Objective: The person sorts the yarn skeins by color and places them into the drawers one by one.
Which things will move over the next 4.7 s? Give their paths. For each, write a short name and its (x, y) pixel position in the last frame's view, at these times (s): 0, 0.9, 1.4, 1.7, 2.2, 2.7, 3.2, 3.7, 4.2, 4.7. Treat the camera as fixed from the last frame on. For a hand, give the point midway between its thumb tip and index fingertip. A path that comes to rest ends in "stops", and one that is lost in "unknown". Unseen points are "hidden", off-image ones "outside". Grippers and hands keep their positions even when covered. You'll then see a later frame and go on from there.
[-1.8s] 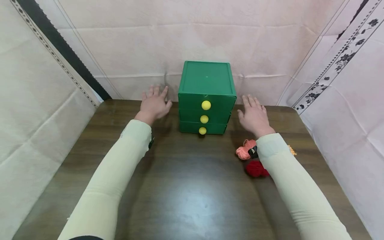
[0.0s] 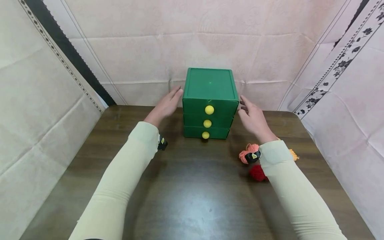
left hand: (180, 86) (186, 85) (190, 85) (192, 84) (192, 84) (193, 83) (193, 84) stops
right hand: (239, 100) (232, 98) (237, 98) (238, 97) (240, 99) (240, 106) (229, 107) (221, 108) (216, 108) (212, 108)

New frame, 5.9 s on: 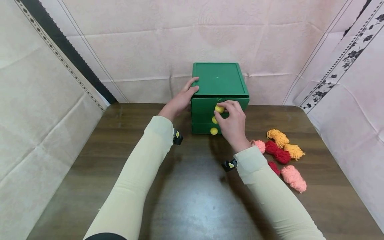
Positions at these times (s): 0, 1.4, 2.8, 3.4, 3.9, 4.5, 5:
green drawer with yellow knob: (220, 107) (221, 113) stops
right hand: (214, 109) (215, 117) (228, 124) (240, 130) (245, 136) (248, 142) (250, 147)

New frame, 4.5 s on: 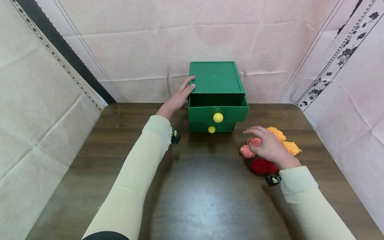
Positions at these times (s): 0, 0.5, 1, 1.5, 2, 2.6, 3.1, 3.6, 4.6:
pink yarn skein: (250, 148) (250, 148) (248, 148) (246, 148) (250, 141) (255, 130) (260, 121) (264, 113) (260, 97)
right hand: (245, 140) (248, 145) (249, 148) (248, 148) (252, 140) (256, 130) (260, 123) (265, 113) (260, 98)

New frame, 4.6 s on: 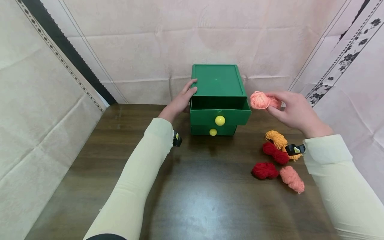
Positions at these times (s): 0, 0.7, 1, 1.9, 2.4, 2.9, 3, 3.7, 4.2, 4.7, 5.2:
pink yarn skein: (264, 101) (250, 95) (244, 94) (234, 98) (231, 108) stops
right hand: (263, 102) (251, 95) (245, 95) (234, 98) (234, 101) (240, 101) (242, 101) (254, 106) (259, 114) (259, 126) (256, 136)

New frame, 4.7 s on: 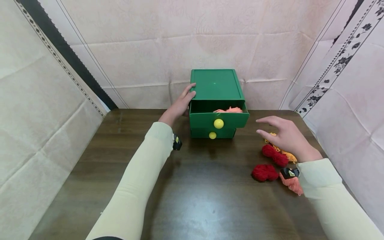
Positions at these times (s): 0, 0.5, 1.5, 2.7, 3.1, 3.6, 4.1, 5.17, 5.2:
red yarn skein: (265, 173) (265, 173) (265, 173) (264, 172) (263, 172) (261, 168) (258, 161) (245, 149) (245, 149)
right hand: (257, 128) (255, 138) (256, 155) (258, 173) (258, 174) (256, 169) (251, 163) (240, 150) (240, 150)

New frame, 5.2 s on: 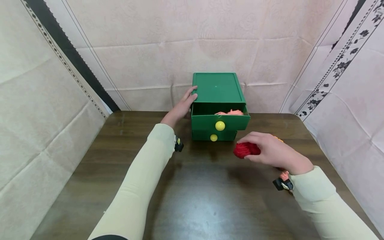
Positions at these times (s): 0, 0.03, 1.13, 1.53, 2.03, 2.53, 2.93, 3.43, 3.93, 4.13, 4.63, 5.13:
red yarn skein: (247, 150) (247, 150) (238, 136) (234, 128) (234, 122) (243, 128) (252, 133) (258, 138) (263, 144) (264, 146) (265, 153) (265, 161)
right hand: (241, 152) (241, 151) (234, 139) (231, 130) (230, 124) (240, 130) (249, 136) (255, 139) (258, 144) (259, 147) (261, 154) (260, 162)

